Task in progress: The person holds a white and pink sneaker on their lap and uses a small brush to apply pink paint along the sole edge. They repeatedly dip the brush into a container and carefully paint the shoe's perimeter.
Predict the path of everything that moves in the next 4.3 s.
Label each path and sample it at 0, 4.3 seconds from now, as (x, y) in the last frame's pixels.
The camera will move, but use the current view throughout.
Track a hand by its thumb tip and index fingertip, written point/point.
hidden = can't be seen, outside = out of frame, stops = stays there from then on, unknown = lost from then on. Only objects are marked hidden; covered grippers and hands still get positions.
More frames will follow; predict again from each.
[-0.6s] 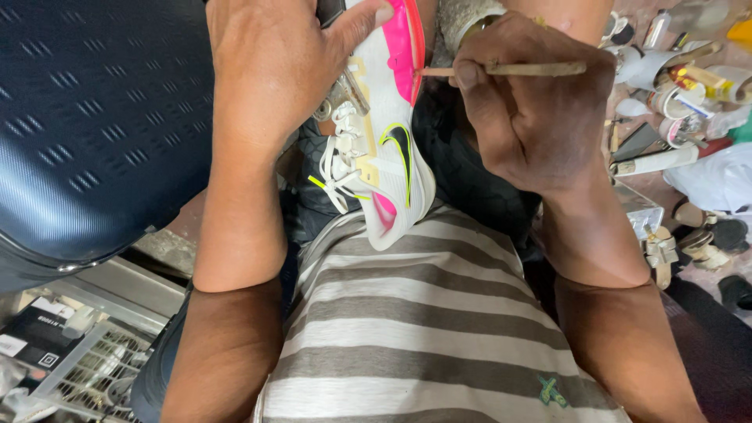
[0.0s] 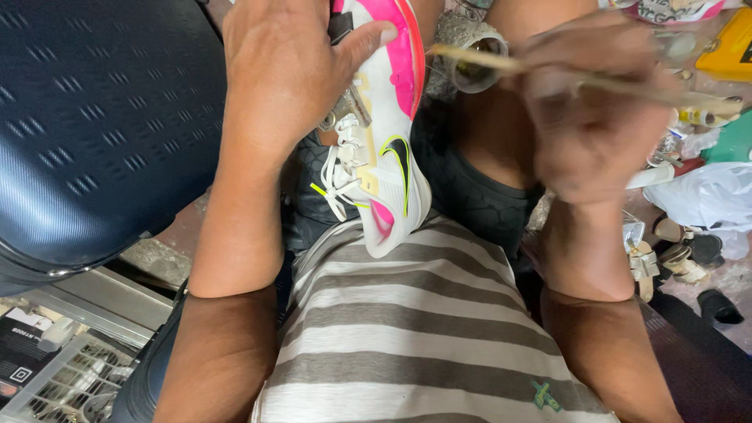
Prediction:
white and pink sneaker: (381, 123) (365, 135)
thin wooden brush stick: (562, 75) (466, 68)
right hand: (545, 56)/(541, 62) (449, 62)/(445, 67)

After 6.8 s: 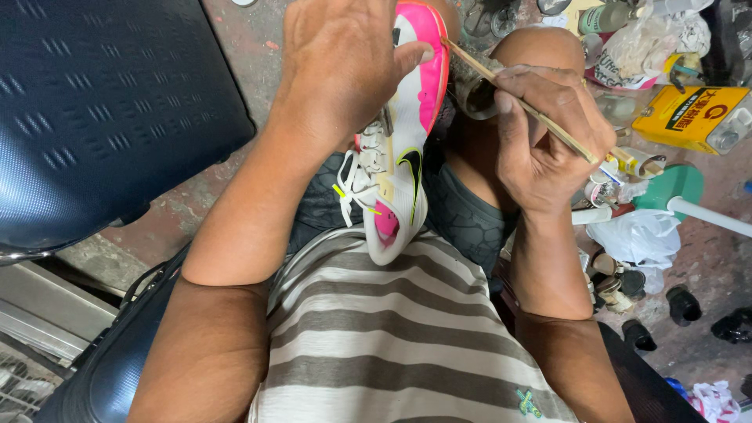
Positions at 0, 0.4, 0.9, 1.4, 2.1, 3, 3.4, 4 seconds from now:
white and pink sneaker: (401, 133) (402, 132) (404, 132) (404, 136) (404, 135) (413, 135) (423, 132) (413, 117)
thin wooden brush stick: (521, 101) (517, 113) (529, 101) (530, 64) hidden (610, 25) (609, 28) (583, 73)
left hand: (424, 53)/outside (421, 51)/outside (424, 52)/outside (427, 59)/outside (433, 52)/outside (437, 78)/outside (461, 80)/outside (480, 45)/(475, 19)
right hand: (509, 86)/(511, 81) (503, 99)/(506, 95) (512, 87)/(514, 83) (520, 61)/(510, 53) outside/(637, 24) (620, 32)/(608, 31) (621, 35)/(614, 31) (591, 83)/(593, 75)

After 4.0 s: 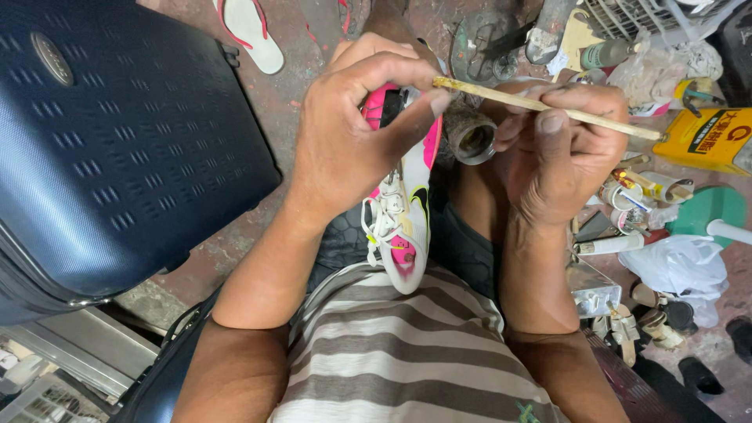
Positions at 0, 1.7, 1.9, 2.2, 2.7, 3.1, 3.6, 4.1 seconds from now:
white and pink sneaker: (409, 176) (409, 176) (409, 176) (409, 176) (427, 165) (413, 158) (354, 202) (337, 208)
thin wooden brush stick: (546, 108) hidden hidden (660, 115) (594, 154) (525, 198) (500, 172) (449, 143)
left hand: (440, 100)/(432, 81) (283, 210)/(295, 197) (272, 164)/(279, 165) (296, 92)/(338, 90) (387, 109)/(405, 99) (386, 127)/(391, 93) (327, 146)/(379, 139) (325, 162)/(380, 158)

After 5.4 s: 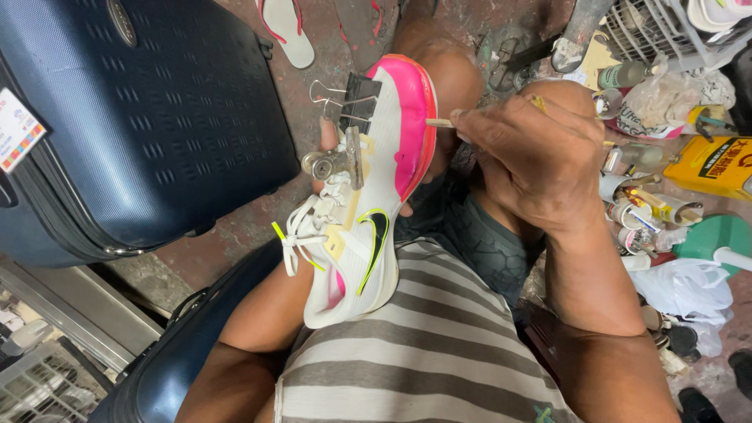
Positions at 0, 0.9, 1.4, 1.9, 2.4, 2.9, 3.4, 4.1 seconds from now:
white and pink sneaker: (367, 190) (371, 174) (372, 168) (375, 164) (371, 154) (369, 151) (360, 150) (376, 165)
thin wooden brush stick: (505, 130) (463, 122) (457, 131) (445, 140) (436, 146) (459, 139) (483, 131) (501, 89)
left hand: (329, 122)/(396, 118) (325, 110)/(397, 110) (326, 105)/(399, 108) (321, 103)/(395, 105) (317, 97)/(391, 100) (326, 96)/(398, 102) (334, 108)/(401, 118) (330, 114)/(399, 128)
right hand: (474, 138)/(457, 114) (474, 131)/(459, 114) (477, 146)/(453, 124) (467, 146)/(450, 132) (453, 154)/(439, 137) (455, 162)/(436, 153) (424, 163)/(454, 119) (435, 99)/(474, 80)

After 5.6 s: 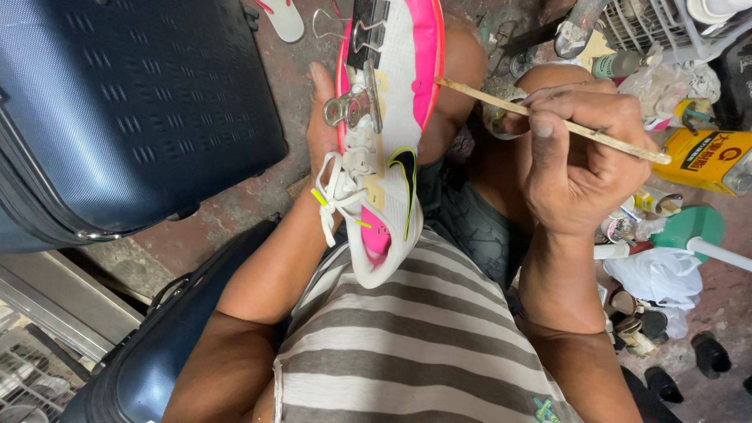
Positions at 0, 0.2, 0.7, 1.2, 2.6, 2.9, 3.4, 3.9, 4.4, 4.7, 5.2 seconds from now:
white and pink sneaker: (384, 135) (382, 134) (383, 126) (374, 122) (401, 206) (396, 217) (391, 224) (393, 221) (396, 214) stops
thin wooden brush stick: (552, 120) (530, 132) (497, 159) (658, 141) (716, 141) (602, 137) (581, 159) (581, 158) (598, 161) (589, 159) (634, 126)
left hand: (307, 67)/(389, 64) (305, 68)/(393, 61) (308, 64)/(390, 54) (314, 65)/(374, 66) (418, 119)/(442, 152) (431, 132)/(432, 177) (434, 144)/(426, 189) (434, 144)/(423, 188) (443, 131)/(452, 137) (452, 126)/(460, 146) (445, 133)/(442, 161)
right hand: (546, 105)/(548, 112) (523, 114)/(525, 121) (487, 140)/(496, 142) (661, 133)/(647, 143) outside (641, 139)/(622, 121) (578, 156)/(577, 146) (572, 150)/(571, 148) (587, 152)/(586, 150) (581, 150)/(579, 149) (691, 133)/(659, 118)

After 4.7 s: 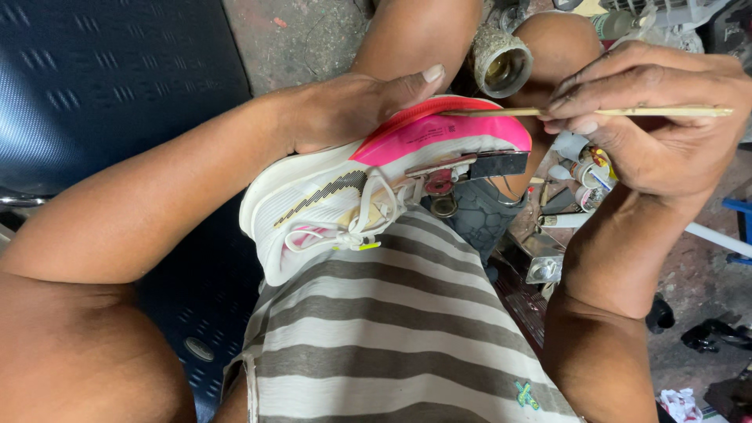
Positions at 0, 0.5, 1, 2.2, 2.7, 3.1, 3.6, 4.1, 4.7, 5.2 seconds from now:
white and pink sneaker: (378, 176) (373, 175) (390, 139) outside (309, 3) (297, 18) (316, 22) (330, 24) (359, 45) (364, 49)
thin wooden brush stick: (585, 113) (634, 76) (519, 62) (557, 61) (605, 135) (548, 92) (550, 94) (670, 148) (511, 110) (496, 98)
left hand: (436, 77)/(443, 106) (428, 84)/(423, 122) (470, 46)/(466, 89) outside outside outside outside outside outside outside
right hand: (577, 102)/(575, 101) (696, 81)/(661, 66) (533, 78)/(511, 64) (545, 90)/(548, 61) (612, 143)/(621, 146) (545, 95)/(550, 94) (548, 98)/(549, 97) (706, 187)/(696, 161) (525, 125)/(533, 119) (497, 104)/(507, 95)

